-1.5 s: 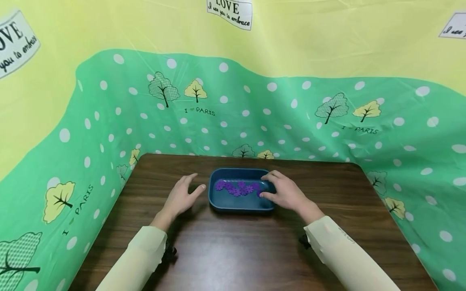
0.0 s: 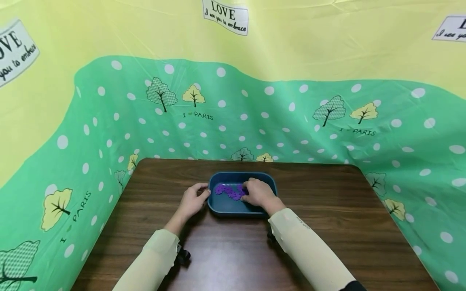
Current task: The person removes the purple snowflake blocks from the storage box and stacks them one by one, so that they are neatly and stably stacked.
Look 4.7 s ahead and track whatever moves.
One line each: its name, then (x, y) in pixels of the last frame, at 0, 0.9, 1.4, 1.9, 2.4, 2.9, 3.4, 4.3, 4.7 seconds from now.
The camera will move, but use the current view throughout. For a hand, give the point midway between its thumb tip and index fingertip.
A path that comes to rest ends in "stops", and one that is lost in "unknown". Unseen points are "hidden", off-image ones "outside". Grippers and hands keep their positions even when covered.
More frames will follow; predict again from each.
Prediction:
purple snowflake block: hidden (245, 192) (246, 192) (249, 190) (255, 186) (266, 184) (283, 186) (299, 197) (300, 197)
right hand: (248, 195) (249, 197) (251, 195) (252, 194) (259, 189) (273, 187) (291, 189) (307, 199) (308, 199)

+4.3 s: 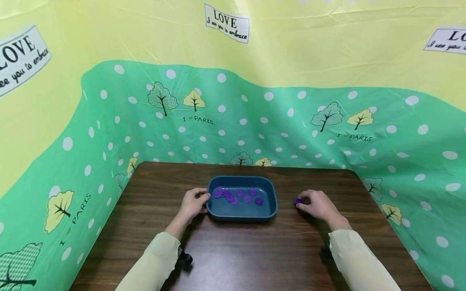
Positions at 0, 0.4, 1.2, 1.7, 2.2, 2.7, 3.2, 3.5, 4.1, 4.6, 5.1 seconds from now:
right hand: (306, 203) (306, 204) (306, 204) (304, 199) (289, 188) (276, 185) (262, 188) (256, 193) (252, 201) stops

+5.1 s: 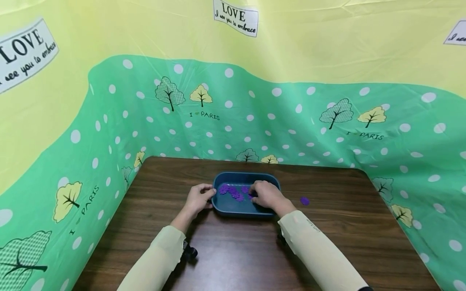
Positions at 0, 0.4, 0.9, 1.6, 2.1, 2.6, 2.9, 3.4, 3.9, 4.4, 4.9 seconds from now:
purple snowflake block: (252, 195) (252, 194) (251, 196) (252, 196) (255, 193) (259, 190) (263, 188) (274, 187) (286, 189) (301, 194) (304, 197)
right hand: (257, 198) (256, 197) (256, 198) (257, 198) (261, 194) (265, 192) (269, 191) (280, 189) (294, 192) (310, 196) (313, 199)

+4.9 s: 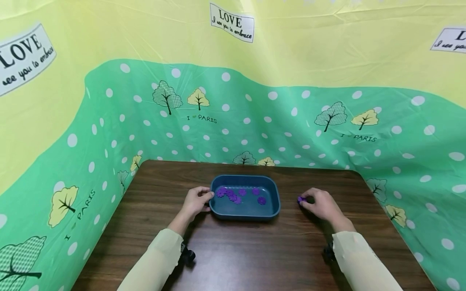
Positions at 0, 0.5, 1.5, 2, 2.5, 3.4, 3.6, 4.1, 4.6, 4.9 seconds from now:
right hand: (310, 201) (309, 203) (310, 204) (311, 202) (312, 194) (285, 183) (278, 183) (266, 186) (259, 192) (259, 194)

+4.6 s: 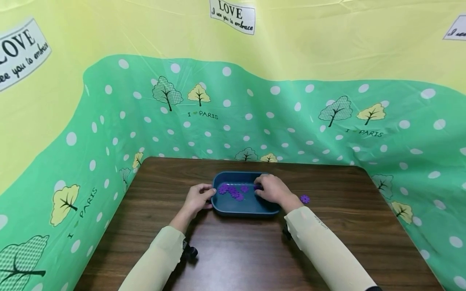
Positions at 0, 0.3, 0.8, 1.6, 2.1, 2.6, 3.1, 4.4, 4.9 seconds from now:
purple snowflake block: (257, 188) (256, 188) (255, 189) (255, 190) (255, 188) (260, 185) (271, 183) (302, 192) (304, 198)
right hand: (262, 189) (261, 191) (261, 193) (261, 193) (260, 190) (265, 188) (277, 184) (309, 194) (314, 199)

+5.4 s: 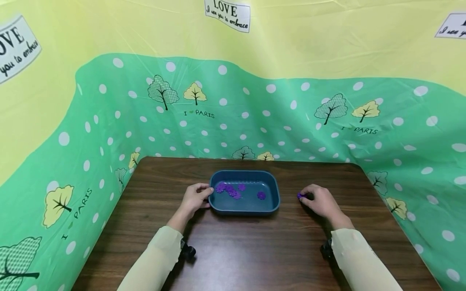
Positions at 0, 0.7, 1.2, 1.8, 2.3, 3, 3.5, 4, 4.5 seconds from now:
right hand: (309, 197) (310, 198) (309, 199) (310, 197) (312, 189) (294, 179) (275, 180) (257, 185) (248, 189)

